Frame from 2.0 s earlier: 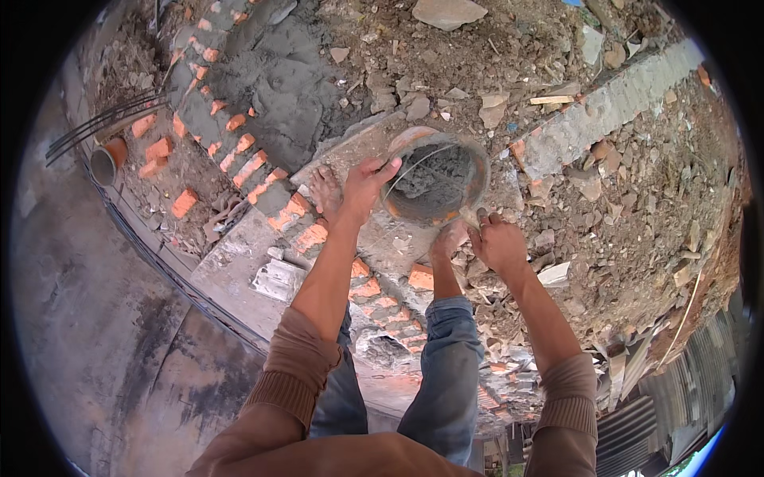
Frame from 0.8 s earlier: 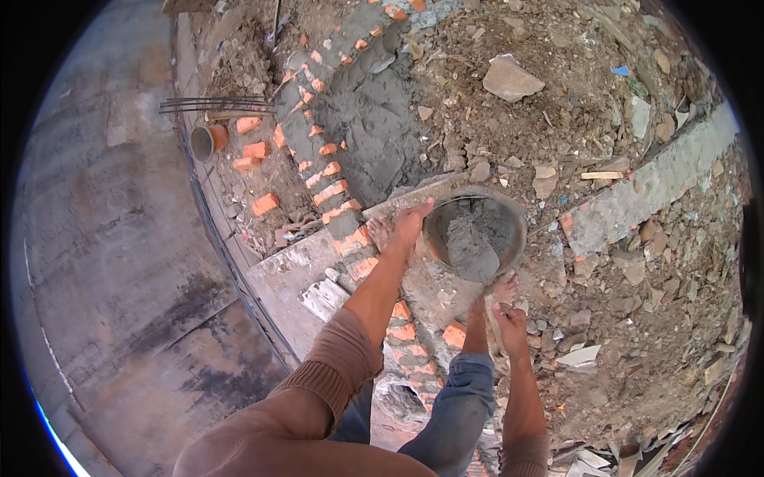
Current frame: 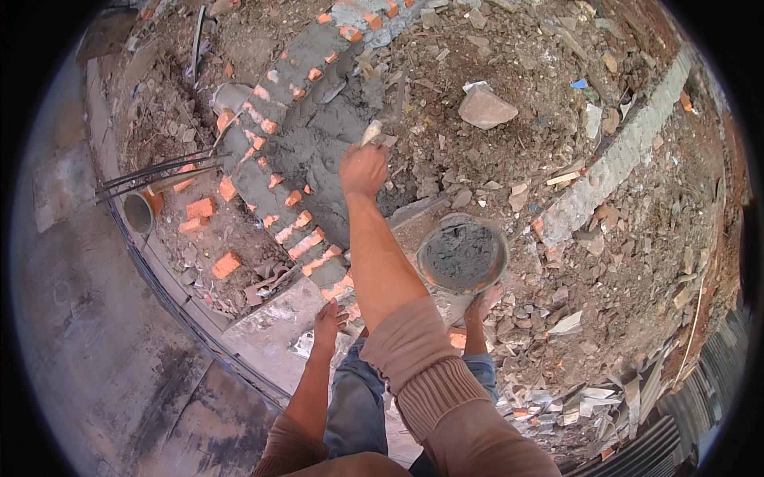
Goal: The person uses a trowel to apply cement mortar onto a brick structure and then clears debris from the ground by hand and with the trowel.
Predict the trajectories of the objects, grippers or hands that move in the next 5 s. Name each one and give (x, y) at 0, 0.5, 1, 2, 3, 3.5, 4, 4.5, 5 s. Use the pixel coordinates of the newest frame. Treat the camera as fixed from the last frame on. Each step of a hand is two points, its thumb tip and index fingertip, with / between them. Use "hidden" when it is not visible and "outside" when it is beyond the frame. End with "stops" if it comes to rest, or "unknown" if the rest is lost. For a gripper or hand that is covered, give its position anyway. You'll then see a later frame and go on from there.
trowel with wooden handle: (375, 110) (489, 282) (493, 282) (521, 277) (492, 269) (496, 284) (479, 285) (481, 288) (508, 273)
orange mortar bucket with wire handle: (462, 253) (462, 253) (487, 266) (460, 272) (451, 272) (479, 268) (481, 269) (483, 266) (455, 266)
left hand: (333, 300)/(339, 302) (416, 242)/(410, 246) (440, 264)/(432, 271) (412, 284)/(413, 280) (406, 268)/(396, 263) (449, 274)/(449, 270) (453, 281)/(450, 282) (460, 281)/(455, 268) (426, 276)/(420, 272)
right hand: (370, 149)/(381, 159) (491, 323)/(501, 308) (500, 310)/(506, 297) (534, 312)/(528, 313) (489, 309)/(501, 296) (499, 302)/(506, 295) (500, 312)/(502, 315) (496, 311)/(499, 308) (522, 314)/(519, 314)

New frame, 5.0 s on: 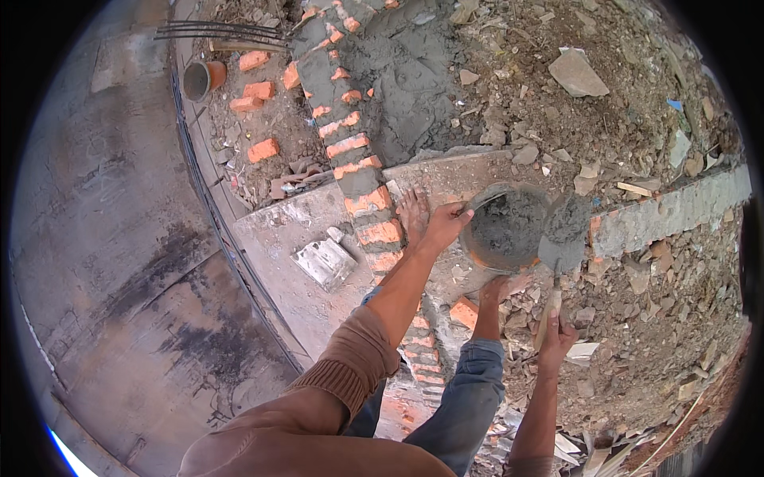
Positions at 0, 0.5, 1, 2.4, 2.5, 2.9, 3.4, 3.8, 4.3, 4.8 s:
trowel with wooden handle: (560, 258) (378, 122) (527, 250) (536, 262) (573, 260) (495, 112) (478, 151) (540, 237) (512, 263) (633, 231)
orange mortar bucket with wire handle: (506, 225) (509, 226) (499, 221) (517, 226) (498, 219) (440, 172) (440, 172) (506, 194) (576, 229) (514, 216)
left hand: (471, 217)/(467, 213) (416, 232)/(412, 225) (463, 208)/(454, 204) (470, 200)/(471, 202) (458, 200)/(461, 204) (430, 222)/(428, 222) (440, 224)/(439, 223) (471, 207)/(458, 196) (502, 227)/(493, 228) (468, 202)/(461, 195)
right hand: (556, 311)/(552, 311) (364, 163)/(379, 159) (520, 301)/(535, 286) (542, 315)/(540, 313) (564, 315)/(563, 313) (450, 154)/(470, 154) (447, 227)/(475, 207) (534, 278)/(544, 278) (520, 292)/(518, 305) (607, 284)/(600, 279)

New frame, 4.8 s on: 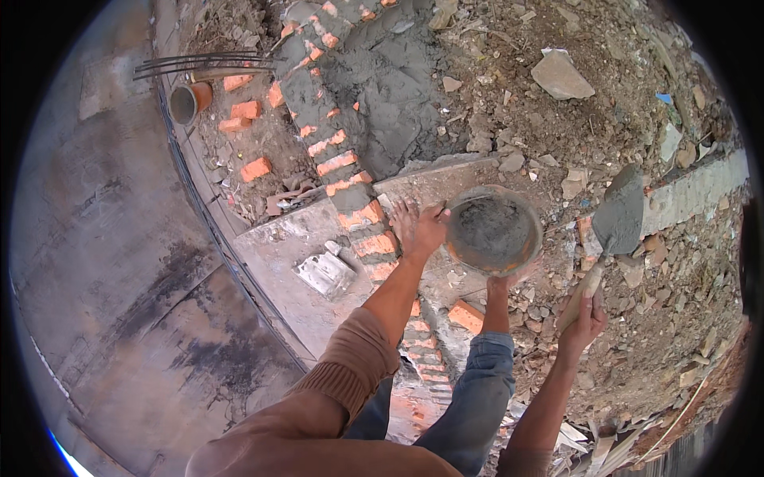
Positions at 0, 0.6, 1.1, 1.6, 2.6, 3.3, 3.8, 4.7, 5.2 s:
trowel with wooden handle: (612, 235) (370, 66) (390, 104) (357, 83) (324, 95) (337, 93) (363, 132) (350, 139) (315, 100)
left hand: (450, 213)/(443, 206) (415, 281)/(418, 278) (459, 286)/(466, 275) (450, 262)/(464, 256) (446, 263)/(461, 257) (454, 282)/(474, 275) (455, 298)/(470, 283) (466, 310)/(463, 273) (468, 311)/(465, 274)
right hand: (587, 290)/(581, 284) (344, 127)/(368, 118) (380, 130)/(393, 127) (361, 111)/(371, 111) (338, 100)/(343, 110) (356, 94)/(356, 109) (381, 135)/(379, 152) (371, 140)/(384, 134) (334, 106)/(351, 97)

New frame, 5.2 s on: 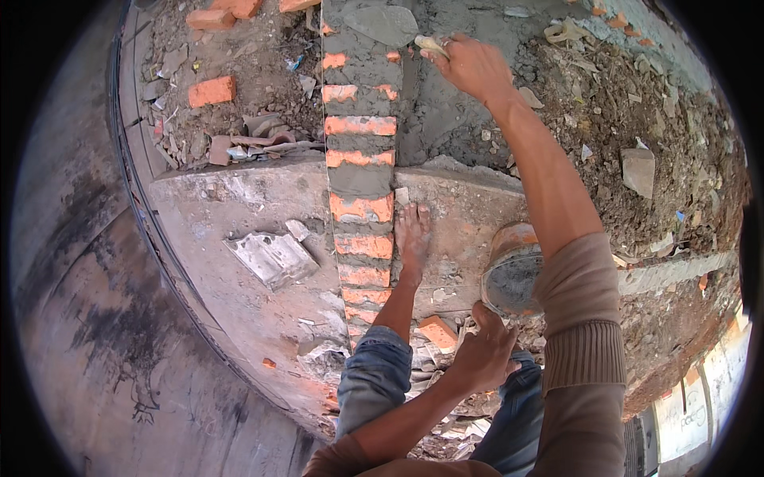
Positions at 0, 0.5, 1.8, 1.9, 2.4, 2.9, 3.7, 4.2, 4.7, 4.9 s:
trowel with wooden handle: (398, 31) (431, 120) (410, 133) (481, 125) (420, 122) (406, 133) (402, 125) (417, 136) (408, 140) (402, 147)
left hand: (512, 365)/(509, 325) (515, 362)/(511, 321) (470, 354)/(481, 342) (479, 357)/(487, 343) (494, 369)/(508, 353) (487, 372)/(494, 352) (487, 368)/(490, 346) (499, 360)/(502, 344) (488, 355)/(501, 343) (487, 353)/(495, 340)
right hand: (429, 56)/(448, 57) (469, 143)/(486, 140) (389, 199)/(406, 201) (435, 175)/(446, 178) (405, 160)/(423, 157) (386, 182)/(401, 179) (362, 186)/(377, 178) (395, 184)/(403, 194) (397, 191)/(415, 184) (397, 202)/(416, 193)

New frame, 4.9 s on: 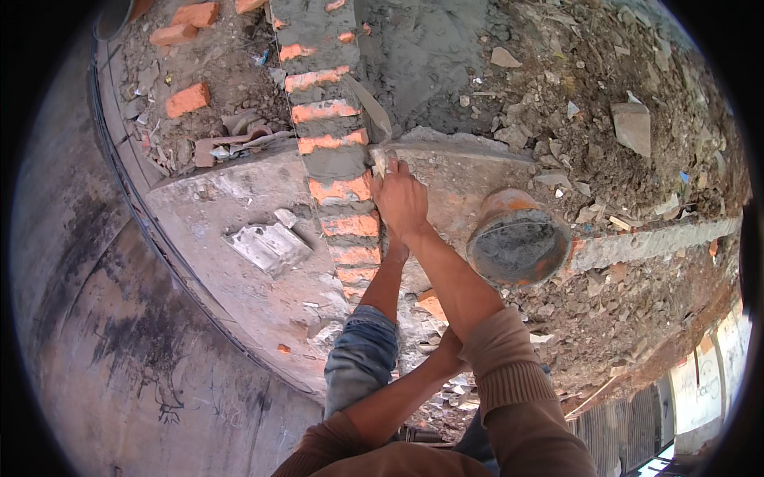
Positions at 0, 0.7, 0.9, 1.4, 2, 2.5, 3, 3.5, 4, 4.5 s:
trowel with wooden handle: (376, 123) (395, 144) (406, 104) (398, 107) (379, 95) (371, 124) (396, 103) (376, 131) (439, 143) (449, 124)
left hand: (481, 328)/(490, 314) (496, 341)/(496, 323) (483, 322)/(495, 312) (454, 312)/(484, 313) (480, 339)/(491, 321) (482, 315)/(502, 316) (504, 346)/(505, 313) (504, 344)/(501, 303) (501, 338)/(500, 295) (484, 341)/(486, 305)
right hand: (376, 179)/(396, 167) (393, 182)/(391, 193) (382, 163)/(396, 156) (381, 143)/(390, 149) (360, 143)/(375, 140) (349, 173)/(369, 159) (411, 148)/(412, 152) (403, 140)/(433, 136) (467, 172)/(484, 168) (443, 118)/(447, 125)

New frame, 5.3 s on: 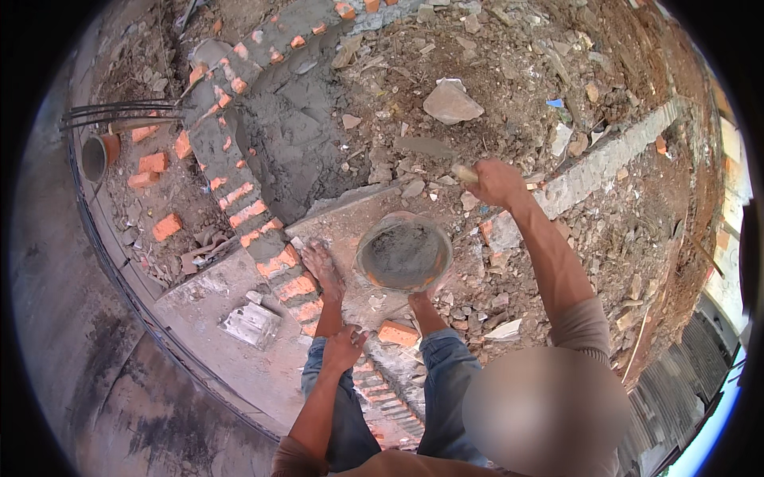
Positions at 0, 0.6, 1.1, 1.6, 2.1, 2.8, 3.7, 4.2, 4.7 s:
trowel with wooden handle: (439, 155) (496, 136) (460, 86) (408, 95) (403, 133) (431, 138) (545, 150) (398, 139) (455, 168)
orange mortar bucket with wire handle: (405, 252) (405, 252) (405, 252) (405, 252) (405, 252) (405, 251) (319, 277) (254, 321) (281, 333)
large flat tan stone slab: (451, 104) (451, 104) (387, 79) (326, 121) (322, 136) hidden (347, 132) (331, 128) (355, 124)
small white rubble fragment: (450, 82) (450, 82) (435, 73) (414, 71) (331, 93) (316, 96) stops
left hand: (365, 335)/(356, 333) (372, 344)/(366, 340) (371, 335)/(367, 332) (390, 321)/(384, 318) (387, 317)/(382, 313) (378, 260)/(355, 243) (270, 342)/(276, 369) (220, 374)/(226, 394) (248, 377)/(253, 394)
right hand: (470, 182)/(481, 177) (496, 156)/(512, 164) (462, 115)/(471, 120) (434, 125)/(444, 120) (427, 164)/(437, 162) (431, 175)/(442, 184) (529, 166)/(533, 181) (396, 169)/(415, 172) (429, 189)/(441, 200)

